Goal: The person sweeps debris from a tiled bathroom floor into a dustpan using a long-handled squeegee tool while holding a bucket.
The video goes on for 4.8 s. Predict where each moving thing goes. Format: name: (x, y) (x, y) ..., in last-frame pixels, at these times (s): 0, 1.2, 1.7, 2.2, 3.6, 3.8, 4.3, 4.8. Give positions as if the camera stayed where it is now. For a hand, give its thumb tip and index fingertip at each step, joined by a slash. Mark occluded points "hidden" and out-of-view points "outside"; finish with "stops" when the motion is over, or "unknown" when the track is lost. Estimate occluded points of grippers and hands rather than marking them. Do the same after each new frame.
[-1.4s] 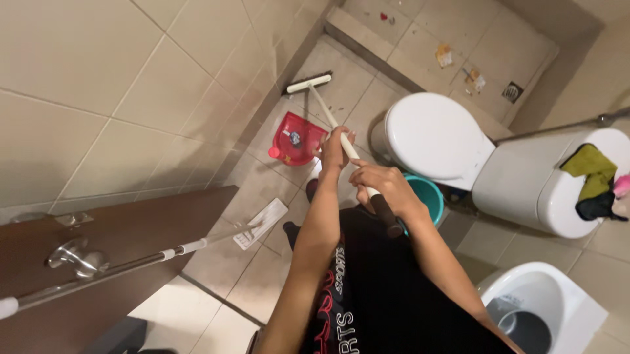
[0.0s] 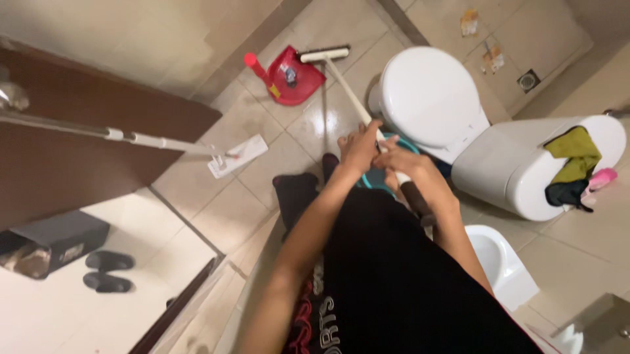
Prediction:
long-handled white broom: (356, 104) (374, 106) (375, 108) (362, 104) (379, 108) (376, 103) (366, 97) (372, 85)
left hand: (397, 142)/(380, 124) (385, 146)/(395, 126) (396, 139)/(390, 128) (389, 128)/(384, 127) (397, 141)/(386, 144) (397, 135)/(388, 142) (393, 124)/(385, 130) (399, 116)/(388, 104)
right hand: (391, 175)/(380, 167) (376, 160)/(385, 145) (389, 164)/(393, 154) (395, 165)/(400, 159) (380, 176)/(379, 165) (394, 166)/(390, 158) (406, 157)/(400, 152) (405, 162)/(398, 156)

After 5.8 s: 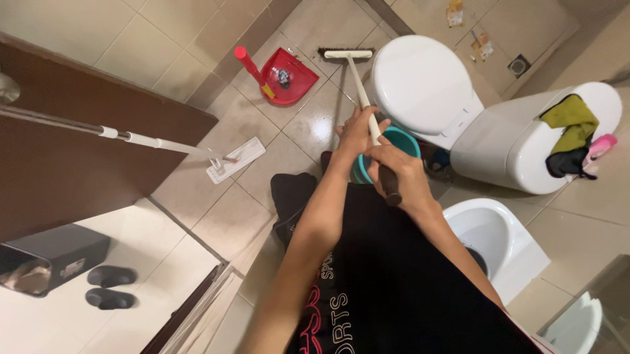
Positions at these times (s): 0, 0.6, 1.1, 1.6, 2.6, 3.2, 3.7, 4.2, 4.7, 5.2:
long-handled white broom: (363, 97) (364, 94) (366, 106) (350, 102) (352, 99) (345, 99) (340, 91) (331, 94) (322, 99) (335, 85)
left hand: (389, 124)/(378, 113) (394, 117)/(384, 110) (381, 129)/(377, 130) (369, 123)/(366, 121) (373, 125)/(365, 123) (366, 121)/(361, 122) (367, 109)/(362, 108) (361, 116)/(354, 117) (355, 111)/(350, 118) (375, 106)/(363, 109)
right hand: (373, 160)/(369, 151) (380, 160)/(375, 153) (374, 183)/(371, 174) (369, 175)/(363, 168) (359, 184)/(353, 172) (360, 177)/(358, 171) (370, 179)/(362, 176) (357, 185)/(346, 173) (369, 172)/(355, 166) (376, 166)/(367, 159)

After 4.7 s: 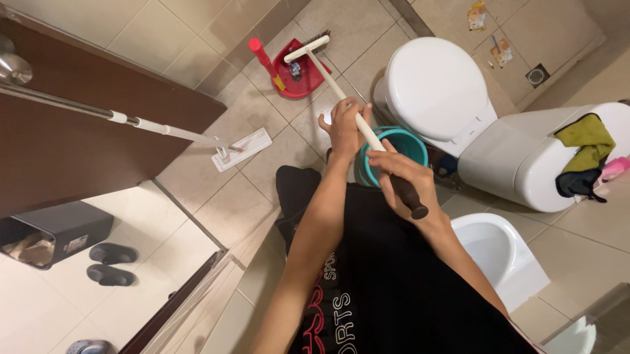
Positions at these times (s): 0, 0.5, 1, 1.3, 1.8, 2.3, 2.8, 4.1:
long-handled white broom: (339, 92) (353, 79) (374, 95) (362, 91) (349, 87) (355, 90) (357, 96) (365, 83)
left hand: (370, 107)/(364, 115) (390, 103)/(378, 105) (402, 124)/(386, 127) (387, 114)/(378, 122) (382, 107)/(371, 115) (385, 113)/(373, 118) (383, 114)/(375, 121) (392, 126)/(387, 110)
right hand: (384, 166)/(371, 160) (391, 161)/(383, 153) (384, 168)/(378, 164) (381, 167)/(374, 163) (385, 166)/(377, 164) (378, 174)/(373, 171) (376, 172)/(371, 168) (372, 149)/(379, 127)

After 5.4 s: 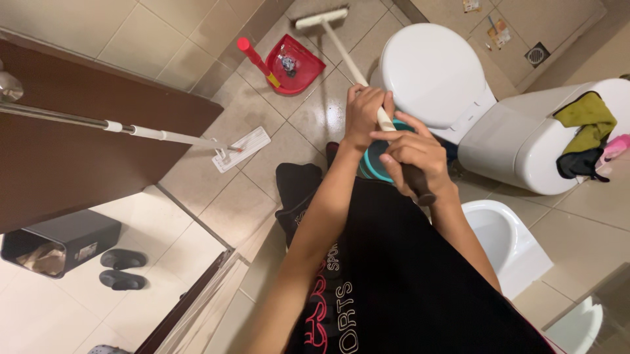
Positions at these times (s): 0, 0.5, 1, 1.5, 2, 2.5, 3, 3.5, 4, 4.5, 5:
long-handled white broom: (357, 76) (357, 72) (349, 81) (343, 94) (347, 69) (355, 73) (339, 84) (354, 75) (381, 80) (371, 76) (343, 77)
left hand: (392, 92)/(384, 107) (382, 105)/(376, 104) (384, 103)/(369, 114) (385, 109)/(374, 123) (379, 108)/(361, 82) (373, 122)/(366, 87) (380, 116)/(363, 89) (382, 94)/(370, 92) (400, 117)/(377, 85) (388, 105)/(385, 97) (382, 100)/(372, 102)
right hand: (381, 152)/(394, 165) (360, 155)/(363, 145) (370, 145)/(366, 140) (388, 166)/(387, 163) (358, 154)/(357, 138) (377, 133)/(372, 131) (383, 157)/(380, 156) (384, 156)/(385, 157) (375, 140)/(373, 131) (385, 134)/(382, 135) (400, 131)/(392, 133)

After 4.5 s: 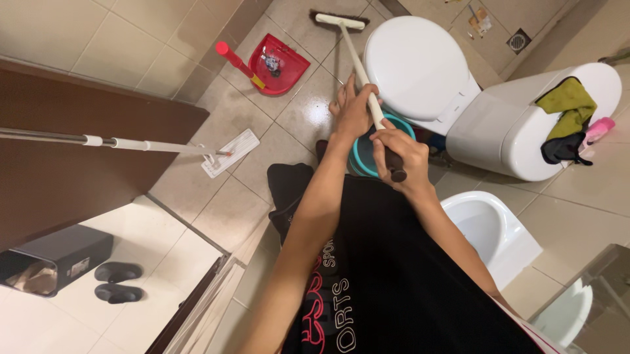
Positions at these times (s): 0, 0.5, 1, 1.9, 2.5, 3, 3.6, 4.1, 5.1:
long-handled white broom: (361, 75) (332, 78) (331, 72) (354, 74) (344, 75) (312, 66) (286, 71) (291, 66) (310, 71)
red dustpan with upright handle: (274, 66) (274, 66) (274, 66) (274, 66) (274, 66) (228, 55) (210, 54) stops
left hand: (381, 102)/(377, 94) (374, 97)/(364, 100) (371, 85)/(364, 86) (368, 112)/(355, 83) (286, 115)/(271, 107) (236, 82)/(214, 73) (238, 87)/(226, 74) (243, 90)/(232, 78) (312, 86)/(302, 70)
right hand: (378, 136)/(375, 137) (393, 133)/(385, 136) (401, 127)/(395, 133) (366, 115)/(363, 107) (358, 114)/(355, 103) (314, 90)/(312, 85) (289, 96)/(289, 89) (290, 92)/(290, 87) (311, 90)/(314, 80)

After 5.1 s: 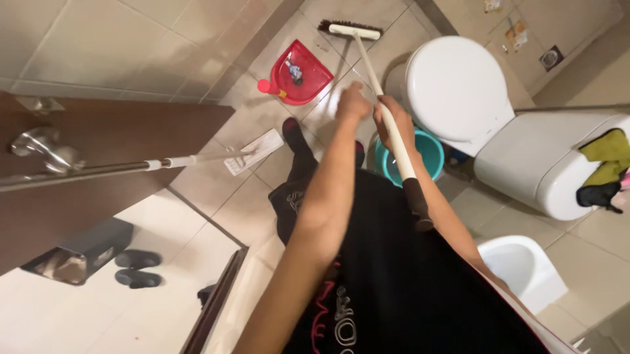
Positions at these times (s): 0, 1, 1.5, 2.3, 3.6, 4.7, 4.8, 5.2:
long-handled white broom: (378, 91) (401, 83) (385, 85) (383, 78) (381, 83) (369, 87) (372, 81) (372, 83)
left hand: (367, 102)/(359, 85) (429, 100)/(413, 92) (405, 104)/(396, 102) (401, 93)/(397, 88) (402, 96)/(399, 94) (408, 103)/(398, 101) (407, 95)/(399, 98) (398, 100)/(389, 101)
right hand: (376, 110)/(379, 100) (419, 130)/(415, 126) (398, 140)/(394, 131) (406, 134)/(401, 130) (409, 136)/(403, 131) (406, 130)/(403, 129) (406, 135)/(403, 131) (394, 145)/(384, 139)

